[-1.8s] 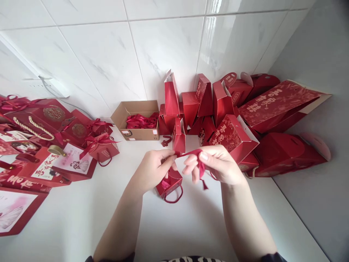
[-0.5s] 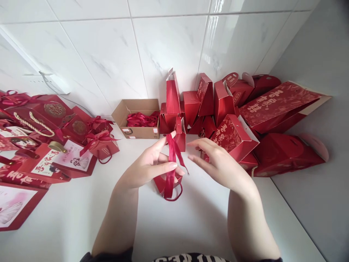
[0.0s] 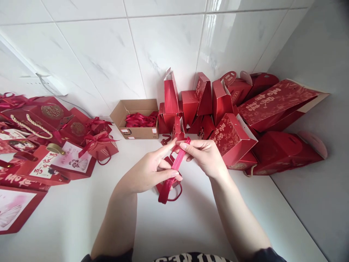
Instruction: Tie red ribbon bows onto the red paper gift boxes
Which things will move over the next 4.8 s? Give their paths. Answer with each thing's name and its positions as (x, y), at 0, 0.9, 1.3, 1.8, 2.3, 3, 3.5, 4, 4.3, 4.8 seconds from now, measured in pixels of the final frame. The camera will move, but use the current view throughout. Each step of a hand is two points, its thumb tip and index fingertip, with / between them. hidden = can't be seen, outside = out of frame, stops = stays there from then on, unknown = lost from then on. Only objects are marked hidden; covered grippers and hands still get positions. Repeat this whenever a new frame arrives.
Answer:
red satin ribbon: (174, 167) (165, 181) (189, 191) (222, 201) (206, 234) (214, 208) (197, 204) (197, 202) (202, 215) (262, 247)
small red gift box with cord handles: (168, 183) (168, 183) (168, 183) (169, 176) (172, 172) (173, 161) (169, 154) (161, 153) (150, 151) (170, 165)
small translucent white sheet: hidden hidden hidden hidden hidden (183, 155) (184, 152) (192, 164) (171, 169) (238, 199)
left hand: (180, 171)/(172, 140) (156, 204)/(161, 213) (156, 208)/(171, 182) (172, 184)/(168, 166) (162, 171)/(171, 154) (165, 155)/(168, 148) (150, 147)/(160, 138) (144, 141)/(149, 137) (137, 142)/(137, 147) (162, 150)/(156, 161)
right hand: (181, 145)/(177, 150) (186, 146)/(185, 151) (218, 133)/(221, 139) (199, 160)/(203, 161) (183, 160)/(185, 169) (188, 145)/(198, 159) (195, 148)/(194, 156) (192, 145)/(186, 153) (175, 168)/(174, 169) (246, 198)/(243, 201)

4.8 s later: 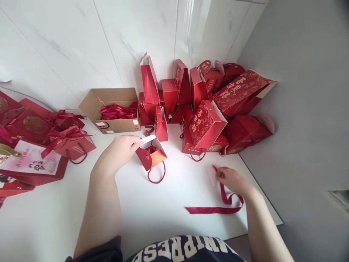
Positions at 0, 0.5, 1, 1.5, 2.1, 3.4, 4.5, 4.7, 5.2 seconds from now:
red satin ribbon: (232, 210) (243, 203) (197, 191) (188, 186) (185, 182) (186, 178) (175, 180) (173, 179) (171, 178)
small red gift box with cord handles: (151, 154) (156, 162) (157, 157) (153, 159) (154, 161) (153, 162) (151, 162) (152, 162) (154, 163)
small translucent white sheet: (213, 176) (232, 164) stops
left hand: (142, 140)/(136, 153) (150, 146)/(151, 155) (156, 151)/(153, 137) (142, 151)/(149, 150) (157, 153)/(154, 156) (153, 154)/(157, 153) (150, 145)/(151, 144) (149, 154)/(151, 146) (145, 149)/(148, 150)
right hand: (220, 175)/(218, 178) (236, 155)/(235, 153) (172, 144)/(170, 136) (168, 148)/(164, 147) (163, 150)/(159, 146) (169, 157)/(163, 164) (157, 149)/(160, 155) (159, 144)/(162, 152) (153, 149)/(157, 157)

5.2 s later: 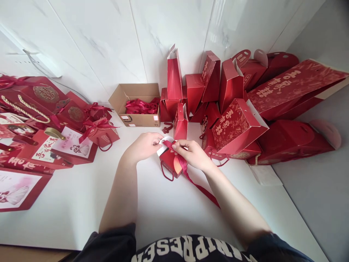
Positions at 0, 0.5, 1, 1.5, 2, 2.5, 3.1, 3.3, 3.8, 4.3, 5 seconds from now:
red satin ribbon: (190, 179) (190, 179) (189, 177) (192, 169) (179, 167) (165, 161) (163, 166) (158, 170) (165, 157) (165, 153) (167, 159)
small red gift box with cord handles: (172, 160) (173, 160) (173, 160) (175, 160) (161, 165) (161, 168) (162, 173) (157, 179) (155, 177) (157, 172) (169, 166)
left hand: (164, 146)/(167, 146) (166, 144)/(168, 148) (165, 142)/(165, 147) (152, 129)/(152, 133) (145, 128)/(146, 132) (133, 127)/(132, 132) (94, 124)/(93, 127) (91, 127)/(92, 131) (166, 138)/(161, 132) (164, 134)/(163, 134) (121, 134)/(123, 135)
right hand: (173, 146)/(176, 155) (173, 147)/(175, 155) (173, 148)/(175, 154) (190, 151)/(200, 160) (182, 165)/(181, 168) (189, 159)/(187, 164) (210, 151)/(203, 154) (209, 143)/(203, 146) (192, 148)/(197, 143) (207, 132)/(199, 132) (209, 128)/(205, 129)

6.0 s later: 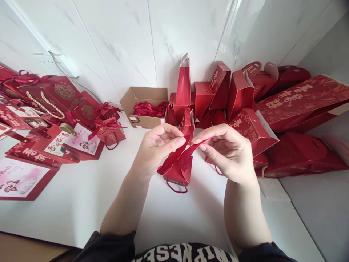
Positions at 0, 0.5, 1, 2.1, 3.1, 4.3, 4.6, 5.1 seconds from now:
red satin ribbon: (181, 156) (181, 153) (182, 149) (188, 143) (189, 144) (191, 140) (192, 138) (194, 137)
left hand: (185, 140)/(181, 139) (189, 142)/(184, 141) (193, 144)/(189, 136) (196, 144)/(197, 151) (200, 146)/(191, 164) (194, 140)/(194, 145) (193, 138)/(192, 145) (191, 137)/(192, 146)
right hand: (201, 148)/(202, 142) (201, 143)/(201, 151) (194, 141)/(192, 141) (196, 134)/(198, 134) (197, 134)/(197, 143) (201, 132)/(200, 138) (206, 128)/(205, 139) (210, 127)/(208, 139)

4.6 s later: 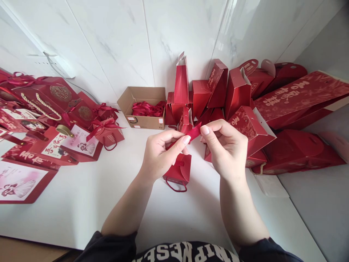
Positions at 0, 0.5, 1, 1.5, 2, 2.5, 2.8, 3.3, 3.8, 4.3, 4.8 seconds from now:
red satin ribbon: (190, 137) (192, 136) (188, 141) (188, 141) (191, 138) (192, 138) (197, 134) (203, 144) (204, 157) (210, 166) (198, 157)
small red gift box with cord handles: (177, 169) (177, 169) (177, 169) (177, 169) (177, 169) (177, 169) (181, 171) (189, 174) (178, 183) (182, 187) (180, 177)
left hand: (190, 138)/(190, 144) (189, 137)/(190, 145) (187, 134)/(189, 151) (188, 136)/(191, 148) (192, 140)/(193, 145) (193, 140)/(195, 146) (195, 147)/(196, 151) (197, 174)/(206, 157) (185, 182)/(187, 164) (191, 189)/(194, 174) (184, 176)/(187, 170)
right hand: (203, 127)/(202, 138) (207, 126)/(205, 138) (210, 124)/(207, 136) (213, 124)/(210, 134) (213, 123)/(208, 133) (199, 130)/(200, 139) (210, 107)/(214, 121) (219, 110)/(219, 122) (230, 127)/(230, 139) (232, 131)/(233, 143) (214, 124)/(221, 136)

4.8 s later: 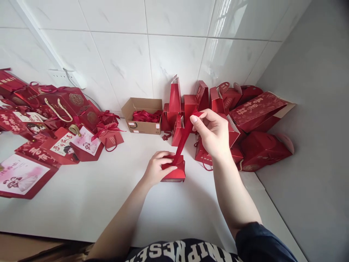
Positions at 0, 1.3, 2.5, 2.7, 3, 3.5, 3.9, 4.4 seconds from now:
red satin ribbon: (183, 140) (172, 143) (185, 153) (177, 148) (180, 155) (177, 154) (179, 154) (182, 153)
small red gift box with cord handles: (173, 169) (178, 173) (179, 171) (179, 172) (179, 172) (180, 172) (180, 171) (176, 171)
left hand: (176, 167)/(178, 162) (182, 171)/(179, 167) (183, 169)/(180, 169) (182, 169)/(180, 169) (183, 168)/(180, 169) (182, 168)/(183, 167) (183, 168)/(183, 168) (180, 166)/(180, 166)
right hand: (191, 117)/(197, 126) (193, 141)/(187, 128) (188, 142)/(194, 148) (186, 146)/(183, 146) (187, 154)/(184, 157) (180, 158)/(176, 157) (181, 161)/(182, 161) (184, 156)/(183, 156)

